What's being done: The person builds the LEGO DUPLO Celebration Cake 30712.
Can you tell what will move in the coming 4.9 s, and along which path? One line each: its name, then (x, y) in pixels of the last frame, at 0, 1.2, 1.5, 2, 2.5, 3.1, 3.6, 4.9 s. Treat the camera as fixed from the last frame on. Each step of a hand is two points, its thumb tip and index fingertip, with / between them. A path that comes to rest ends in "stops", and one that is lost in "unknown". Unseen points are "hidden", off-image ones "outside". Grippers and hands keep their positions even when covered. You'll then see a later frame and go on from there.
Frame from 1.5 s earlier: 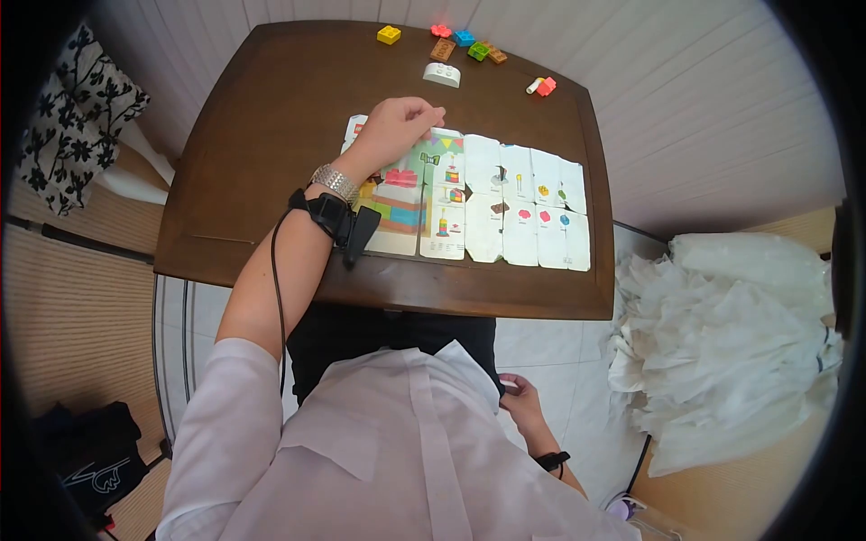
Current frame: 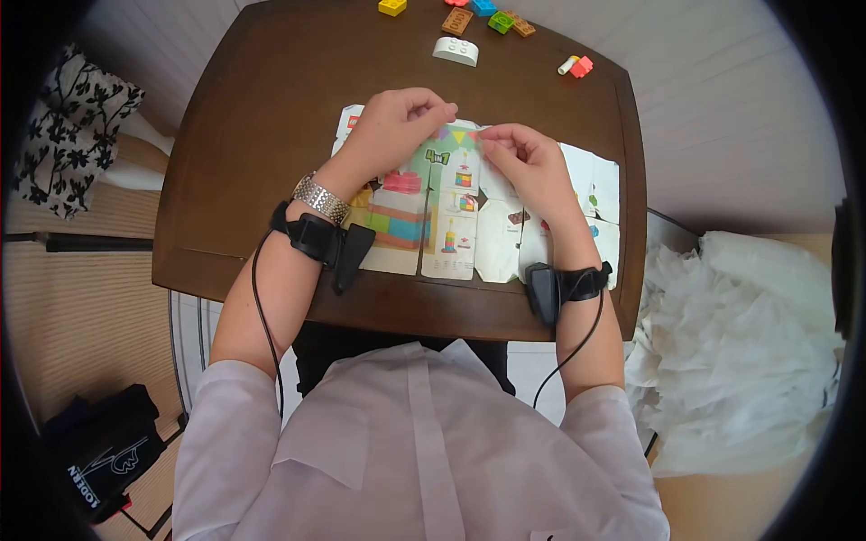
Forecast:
left hand: (451, 108)/(446, 118) (452, 112)/(444, 121) (454, 115)/(444, 124) (453, 115)/(443, 125) (451, 114)/(441, 125) (445, 115)/(437, 125) stops
right hand: (484, 143)/(478, 136) (483, 146)/(477, 139) (484, 144)/(477, 136) (485, 144)/(478, 136) (474, 75)/(471, 76) (467, 84)/(462, 84) (463, 86)/(459, 86) (460, 89)/(455, 88)

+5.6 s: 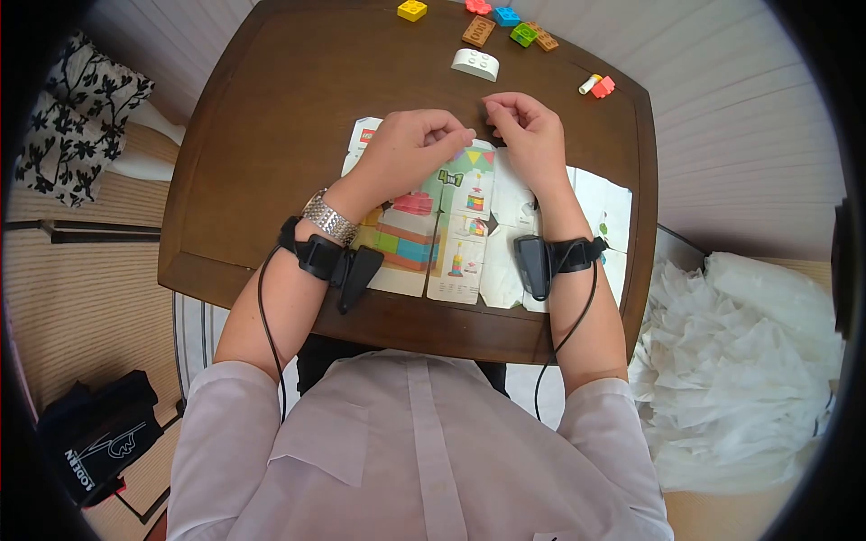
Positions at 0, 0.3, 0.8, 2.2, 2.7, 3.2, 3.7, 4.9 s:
white curved DUPLO brick: (475, 64) (475, 64) (475, 64) (472, 64) (473, 65) (469, 65) (450, 66) (450, 66)
brown 2x4 DUPLO plate: (478, 31) (478, 31) (478, 31) (478, 31) (478, 31) (478, 31) (478, 31) (550, 111)
right hand: (491, 102)/(485, 100) (490, 102)/(484, 100) (489, 102)/(483, 99) (472, 76)/(485, 57) (472, 75)/(486, 53) (471, 74)/(485, 53) (502, 52)/(514, 38) (534, 112)/(545, 101)

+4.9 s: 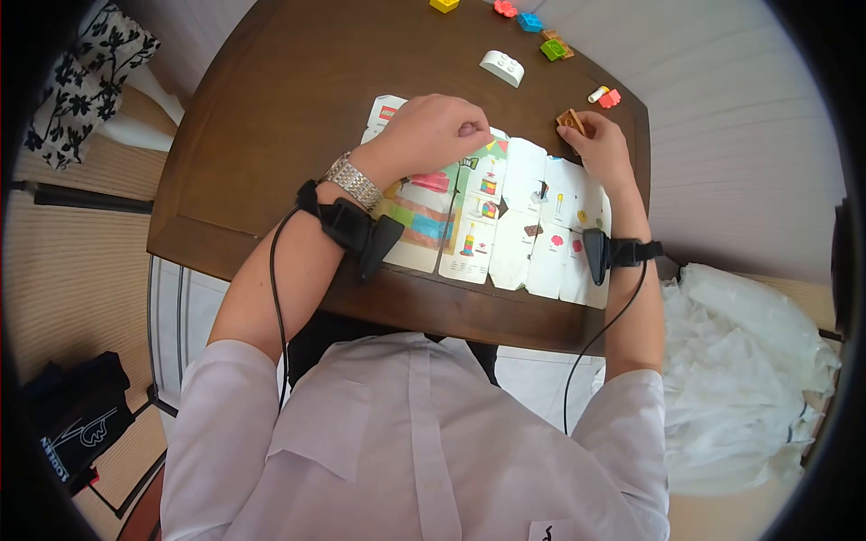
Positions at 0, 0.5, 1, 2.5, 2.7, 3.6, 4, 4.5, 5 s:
brown 2x4 DUPLO plate: (571, 123) (498, 224) (497, 233) (471, 273) (480, 252) (474, 219) stops
right hand: (562, 122)/(570, 113) (503, 231)/(492, 196) (499, 248)/(495, 210) (466, 286)/(471, 258) (471, 262)/(482, 236) (497, 118)/(499, 114) stops

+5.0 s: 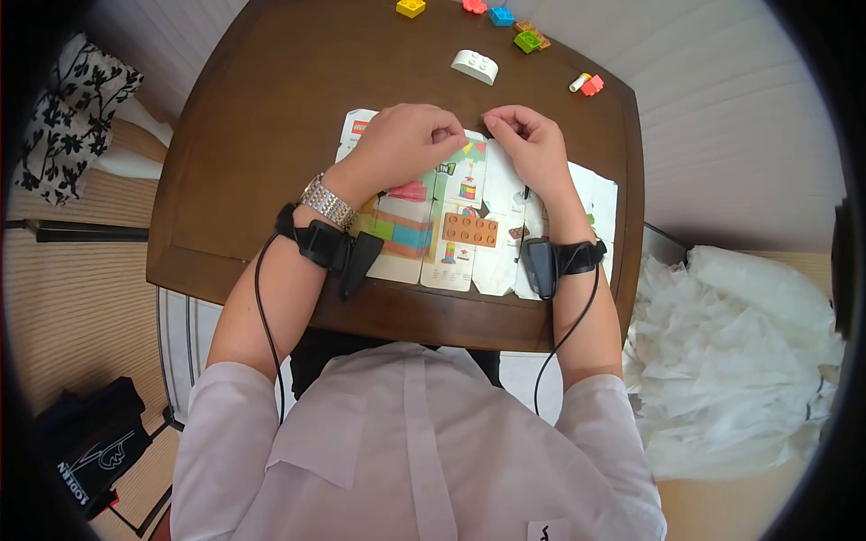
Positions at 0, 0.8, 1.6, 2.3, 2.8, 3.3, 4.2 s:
blue 2x2 DUPLO brick: (501, 15) (497, 13) (473, 73) (464, 225) (467, 227) (462, 222) (462, 222)
right hand: (488, 119)/(486, 117) (492, 18)/(504, 2) (476, 84)/(482, 55) (473, 240)/(464, 205) (478, 242)/(471, 196) (490, 195)/(487, 164) (455, 22)/outside

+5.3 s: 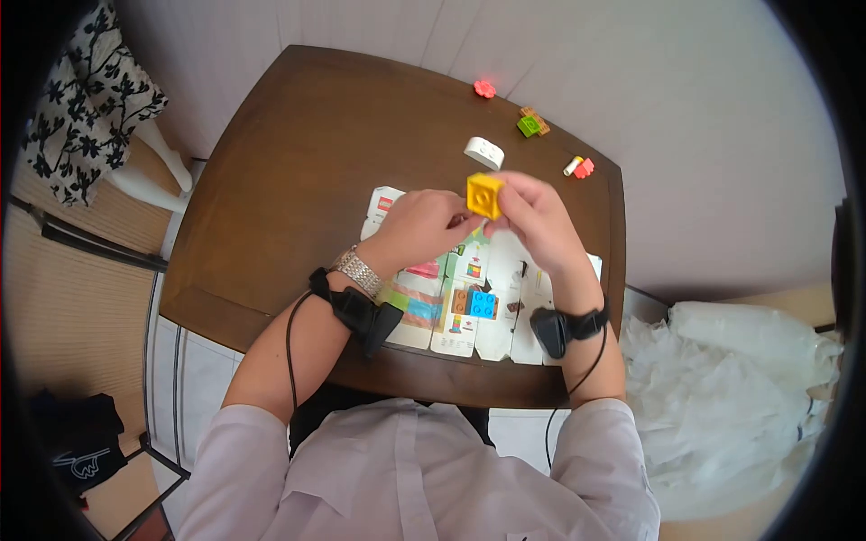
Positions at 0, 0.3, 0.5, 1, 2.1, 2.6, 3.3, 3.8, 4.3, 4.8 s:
white curved DUPLO brick: (484, 151) (484, 151) (484, 151) (484, 151) (484, 151) (486, 152) (532, 267) (581, 246) (535, 248) (506, 251)
yellow 2x2 DUPLO brick: (484, 196) (509, 254) (504, 251) (505, 242) (527, 203) stops
left hand: (470, 222)/(461, 221) (470, 223)/(464, 221) (472, 222)/(466, 219) (473, 222)/(465, 220) (470, 221)/(461, 217) (475, 237)/(464, 225) (474, 240)/(464, 225) (474, 230)/(466, 224) stops
right hand: (492, 183)/(469, 184) (518, 256)/(496, 225) (508, 259)/(492, 224) (512, 239)/(507, 208) (516, 209)/(525, 185) (485, 169)/(500, 143) (539, 279)/(551, 255) (594, 256)/(562, 235) (540, 259)/(527, 230) (505, 273)/(506, 244)

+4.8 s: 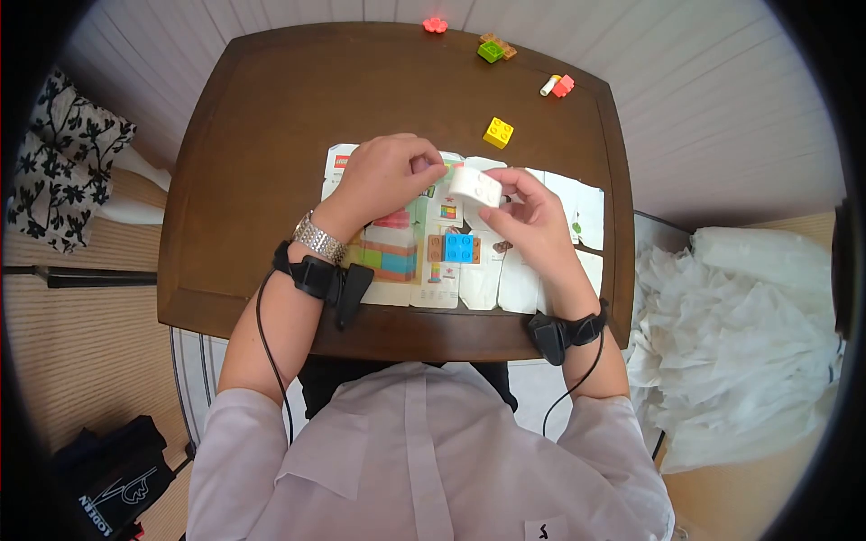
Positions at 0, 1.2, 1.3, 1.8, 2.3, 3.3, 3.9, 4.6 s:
yellow 2x2 DUPLO brick: (498, 133) (498, 133) (498, 133) (500, 127) (511, 186) (484, 198) (487, 191) (432, 162)
left hand: (440, 168)/(432, 162) (438, 168)/(431, 166) (438, 168)/(430, 166) (439, 168)/(432, 163) (439, 170)/(430, 164) (438, 168)/(430, 163) (437, 169)/(429, 163) (412, 118)/(413, 115)
right hand: (482, 212)/(479, 180) (498, 180)/(513, 153) (500, 168)/(516, 140) (488, 130)/(511, 122) (517, 198)/(500, 154) (492, 208)/(474, 174) (492, 199)/(477, 171) (429, 181)/(422, 151)

